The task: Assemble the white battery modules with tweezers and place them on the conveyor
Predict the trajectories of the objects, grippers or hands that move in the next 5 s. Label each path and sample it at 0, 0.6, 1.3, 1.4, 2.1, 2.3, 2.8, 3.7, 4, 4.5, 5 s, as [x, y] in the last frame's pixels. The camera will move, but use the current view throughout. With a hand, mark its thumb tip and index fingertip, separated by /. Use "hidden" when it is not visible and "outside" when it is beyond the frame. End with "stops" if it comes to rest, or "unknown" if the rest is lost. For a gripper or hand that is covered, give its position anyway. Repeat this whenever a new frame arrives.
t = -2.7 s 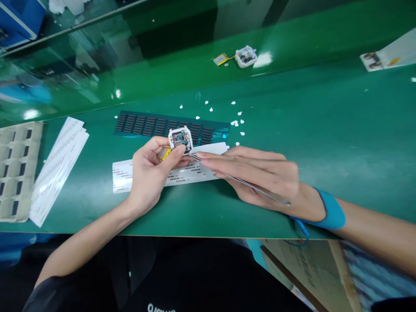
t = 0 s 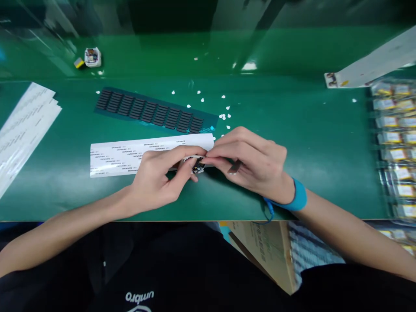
white module with yellow battery: [195, 164] [201, 172] [195, 167] [197, 168] [197, 166] [197, 167] [193, 162] [193, 163] [194, 165] [197, 171] [183, 139]
metal tweezers: [235, 167] [259, 187] [251, 109] [254, 104] [254, 100] [255, 99] [223, 166] [226, 181] [214, 187] [233, 146] [263, 126]
left hand: [197, 160]/[214, 161] [202, 163]/[215, 165] [201, 157]/[209, 158] [201, 159]/[210, 160] [206, 158]/[209, 159] [207, 159]/[210, 160] [202, 152]/[202, 154] [204, 155]/[196, 158] [202, 162]/[195, 160] [203, 174]/[199, 173] [194, 135]/[188, 130]
right hand: [207, 156]/[209, 159] [219, 163]/[206, 169] [234, 113]/[229, 114] [234, 111]/[232, 112] [239, 108]/[232, 108] [239, 106]/[234, 104] [224, 146]/[205, 148] [221, 157]/[206, 157] [214, 166]/[201, 160] [195, 169]/[204, 169] [256, 103]/[230, 145]

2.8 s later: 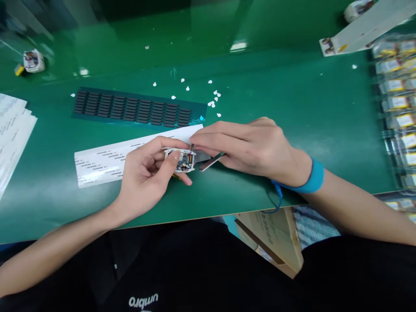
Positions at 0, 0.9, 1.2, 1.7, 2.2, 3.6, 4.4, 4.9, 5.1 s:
white module with yellow battery: [181, 160] [182, 161] [182, 163] [186, 169] [168, 136] [167, 143] [189, 156] stops
metal tweezers: [214, 160] [217, 176] [206, 184] [221, 138] [250, 111] [250, 126] [243, 115] stops
left hand: [188, 148]/[189, 151] [191, 151]/[183, 155] [190, 158]/[182, 158] [194, 172]/[187, 171] [176, 131]/[170, 126] [180, 139]/[186, 132] [196, 171]/[212, 141] [195, 171]/[208, 146] [195, 171]/[208, 145]
right hand: [212, 138]/[193, 143] [210, 150]/[194, 153] [203, 162]/[189, 156] [183, 168]/[194, 166] [239, 85]/[218, 136] [245, 106]/[214, 134] [219, 107]/[201, 148] [222, 108]/[206, 149] [215, 111]/[203, 147]

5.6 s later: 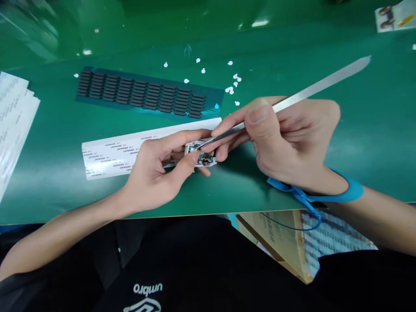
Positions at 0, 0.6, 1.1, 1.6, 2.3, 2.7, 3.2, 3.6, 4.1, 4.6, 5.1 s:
white module with yellow battery: [202, 153] [190, 112] [189, 126] [196, 132] hidden hidden [164, 102] [170, 108] [168, 99] [170, 98] [175, 101]
metal tweezers: [283, 104] [253, 86] [249, 83] [241, 90] [269, 91] [252, 171] [242, 173] [249, 166] [261, 155] [273, 153] [274, 154]
blue sheet of black foam strips: [148, 94] [148, 94] [137, 119] [140, 111] [147, 112] stops
left hand: [206, 154]/[221, 137] [178, 111]/[186, 112] [179, 124]/[186, 119] [188, 127]/[198, 120] [142, 63]/[143, 88] [181, 108]/[166, 121] [175, 111]/[159, 125] [180, 114]/[163, 131] [185, 108]/[177, 106] [187, 109]/[177, 105] [189, 110]/[179, 107]
right hand: [237, 108]/[221, 148] [227, 91]/[209, 98] [227, 87]/[216, 107] [216, 97]/[201, 100] [237, 86]/[226, 53] [224, 153]/[196, 160] [207, 149]/[190, 155] unknown

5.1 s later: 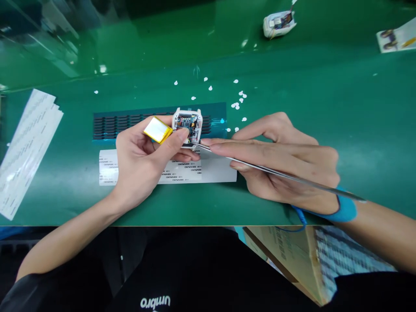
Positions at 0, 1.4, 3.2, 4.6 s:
white module with yellow battery: [187, 128] [128, 27] [87, 40] [87, 40]
white module with yellow battery: [279, 24] [279, 24] [193, 161] [193, 152]
metal tweezers: [276, 172] [246, 189] [242, 163] [239, 189]
left hand: [196, 129]/[187, 125] [129, 38]/[130, 32] [206, 158]/[218, 140] [199, 147]/[217, 145]
right hand: [225, 155]/[209, 151] [224, 173]/[202, 165] [220, 161]/[208, 164] [214, 158]/[208, 156]

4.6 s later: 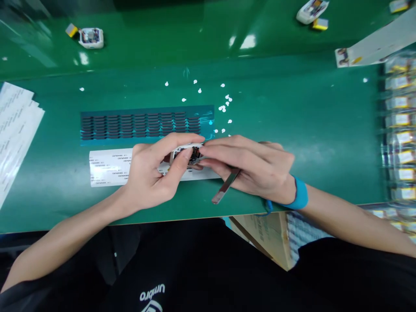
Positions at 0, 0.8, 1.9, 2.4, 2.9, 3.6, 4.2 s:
white module with yellow battery: [187, 155] [186, 158] [193, 154] [192, 154] [195, 157] [206, 163] [181, 139]
metal tweezers: [226, 185] [229, 174] [213, 174] [221, 183] [209, 186] [245, 155] [234, 127]
left hand: [191, 149]/[208, 147] [199, 158]/[203, 160] [199, 155]/[191, 143] [200, 157]/[192, 150] [197, 162]/[194, 157] [201, 163]/[200, 151] [197, 133]/[180, 126]
right hand: [205, 158]/[200, 157] [209, 151]/[198, 155] [218, 150]/[200, 149] [220, 156]/[203, 152] [217, 164]/[196, 154] [214, 149]/[218, 164] [219, 119]/[219, 154]

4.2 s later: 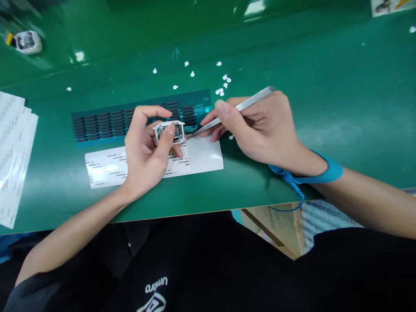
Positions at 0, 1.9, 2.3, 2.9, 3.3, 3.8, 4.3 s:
white module with yellow battery: [170, 133] hidden [186, 146] [197, 144] [197, 145] [198, 146] [170, 126]
metal tweezers: [231, 112] [228, 78] [285, 49] [275, 81] [262, 86] [261, 87] [309, 39]
right hand: [212, 105]/[216, 144] [198, 97]/[205, 80] [267, 8]/[255, 61] [257, 72]/[233, 119] [244, 80]/[225, 118] [238, 82]/[222, 122] [269, 44]/[241, 77]

